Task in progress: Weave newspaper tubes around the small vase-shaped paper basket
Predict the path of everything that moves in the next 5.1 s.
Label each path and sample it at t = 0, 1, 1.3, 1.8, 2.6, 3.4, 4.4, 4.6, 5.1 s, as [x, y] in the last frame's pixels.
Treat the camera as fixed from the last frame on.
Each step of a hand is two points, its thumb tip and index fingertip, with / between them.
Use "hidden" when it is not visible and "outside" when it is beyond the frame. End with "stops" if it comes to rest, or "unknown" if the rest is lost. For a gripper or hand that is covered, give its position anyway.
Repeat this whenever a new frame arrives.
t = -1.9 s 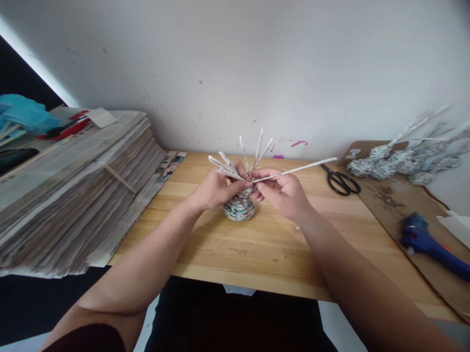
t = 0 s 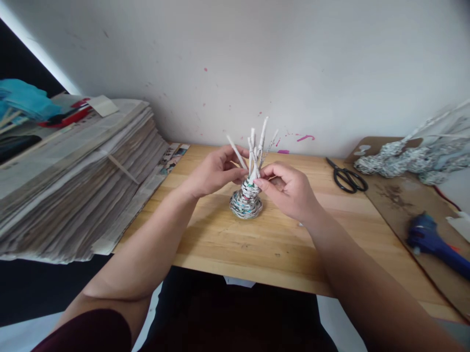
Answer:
left hand: [252, 175]/[248, 163] [255, 177]/[254, 175] [256, 176]/[251, 181] [253, 176]/[249, 176] [255, 179]/[254, 175] [251, 177]/[246, 176] [263, 185]/[251, 166] [261, 184]/[253, 172] [258, 184]/[257, 174]
right hand: [255, 180]/[259, 182] [258, 175]/[259, 179] [259, 174]/[262, 180] [257, 174]/[262, 179] [259, 172]/[255, 170] [258, 173]/[260, 174] [254, 172]/[266, 175] [259, 171]/[269, 176] [261, 173]/[266, 175]

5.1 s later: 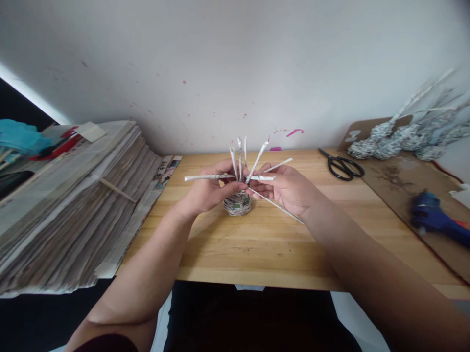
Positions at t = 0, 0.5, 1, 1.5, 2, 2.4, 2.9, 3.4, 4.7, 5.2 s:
left hand: [248, 186]/[247, 177] [248, 184]/[246, 177] [246, 185]/[244, 184] [243, 179]/[243, 173] [242, 172]/[240, 174] [245, 181]/[241, 174] [244, 179]/[243, 175] [245, 178]/[245, 179] [252, 182]/[248, 181] [249, 182]/[255, 181]
right hand: [250, 175]/[256, 176] [248, 175]/[254, 178] [248, 177]/[251, 179] [250, 174]/[253, 174] [245, 178]/[252, 179] [247, 170]/[257, 180] [247, 178]/[244, 175] [249, 181]/[243, 185] [252, 170]/[253, 173] [252, 169]/[256, 176]

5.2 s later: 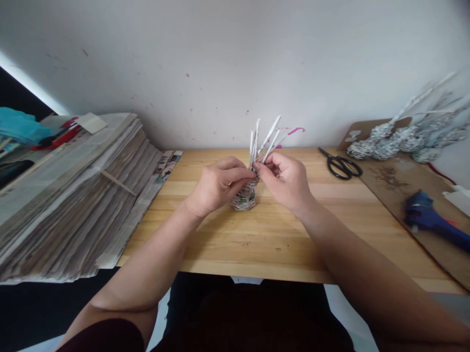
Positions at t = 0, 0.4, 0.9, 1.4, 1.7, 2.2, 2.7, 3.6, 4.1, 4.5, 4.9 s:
left hand: [250, 178]/[256, 177] [253, 178]/[255, 177] [250, 173]/[246, 168] [254, 174]/[248, 176] [248, 176]/[242, 178] [252, 177]/[250, 175] [252, 175]/[244, 177] [254, 185]/[246, 174] [250, 175]/[244, 173] [248, 173]/[235, 170] [248, 171]/[238, 173]
right hand: [254, 165]/[257, 172] [255, 165]/[256, 170] [255, 164]/[257, 169] [250, 168]/[249, 171] [248, 170]/[246, 173] [247, 170]/[246, 171] [253, 169]/[250, 169] [249, 178]/[250, 175] [249, 174]/[257, 174] [248, 187]/[249, 181] [248, 169]/[255, 173]

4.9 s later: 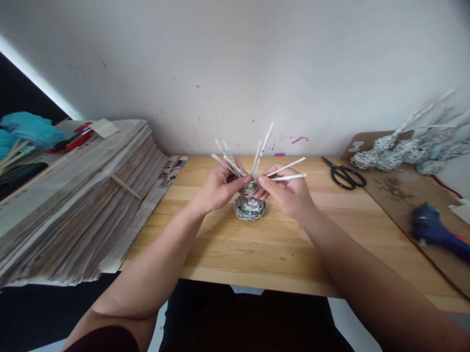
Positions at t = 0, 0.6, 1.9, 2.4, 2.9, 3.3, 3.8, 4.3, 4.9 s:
left hand: [254, 180]/[244, 180] [250, 180]/[249, 174] [261, 186]/[251, 178] [257, 179]/[252, 176] [260, 186]/[251, 177] [254, 185]/[248, 181] [257, 186]/[249, 181] [260, 191]/[248, 183] [254, 187]/[249, 185]
right hand: [255, 177]/[260, 181] [256, 182]/[257, 184] [257, 180]/[261, 184] [259, 178]/[262, 182] [258, 178]/[252, 179] [269, 167]/[269, 177] [257, 186]/[251, 183] [254, 185]/[251, 176] [256, 189]/[258, 187]

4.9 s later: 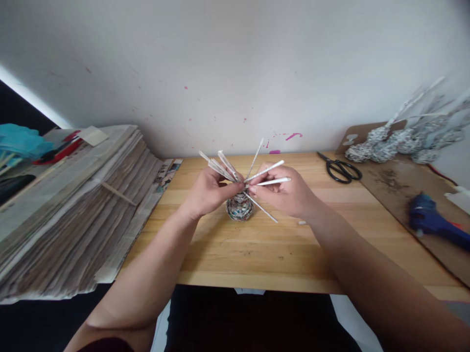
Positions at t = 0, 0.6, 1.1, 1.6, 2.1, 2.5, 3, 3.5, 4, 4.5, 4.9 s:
left hand: [247, 187]/[242, 185] [244, 183]/[242, 177] [248, 186]/[243, 182] [249, 188]/[242, 185] [252, 191]/[248, 176] [247, 195]/[245, 176] [251, 189]/[247, 177] [245, 187]/[241, 175] [244, 187]/[240, 177] [243, 186]/[236, 177] [243, 183]/[240, 176]
right hand: [249, 188]/[251, 186] [246, 183]/[248, 187] [249, 177]/[251, 181] [246, 173]/[256, 185] [248, 181]/[256, 184] [249, 183]/[253, 184] [246, 180]/[249, 180] [245, 181]/[248, 183] [241, 184]/[245, 182] [245, 184]/[245, 186] [245, 183]/[245, 183]

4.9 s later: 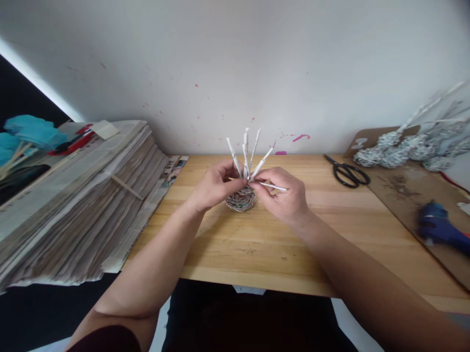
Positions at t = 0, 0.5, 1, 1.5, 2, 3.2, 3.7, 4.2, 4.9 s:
left hand: [249, 183]/[247, 175] [251, 182]/[245, 176] [250, 176]/[244, 181] [255, 189]/[250, 177] [258, 185]/[251, 178] [252, 186]/[253, 179] [261, 193]/[261, 183] [257, 185]/[264, 186] [264, 182]/[260, 171]
right hand: [251, 183]/[251, 182] [250, 185]/[251, 186] [249, 186]/[252, 189] [251, 183]/[255, 187] [256, 185]/[251, 178] [258, 175]/[255, 179] [255, 173]/[256, 176] [256, 173]/[256, 172] [259, 173]/[260, 172]

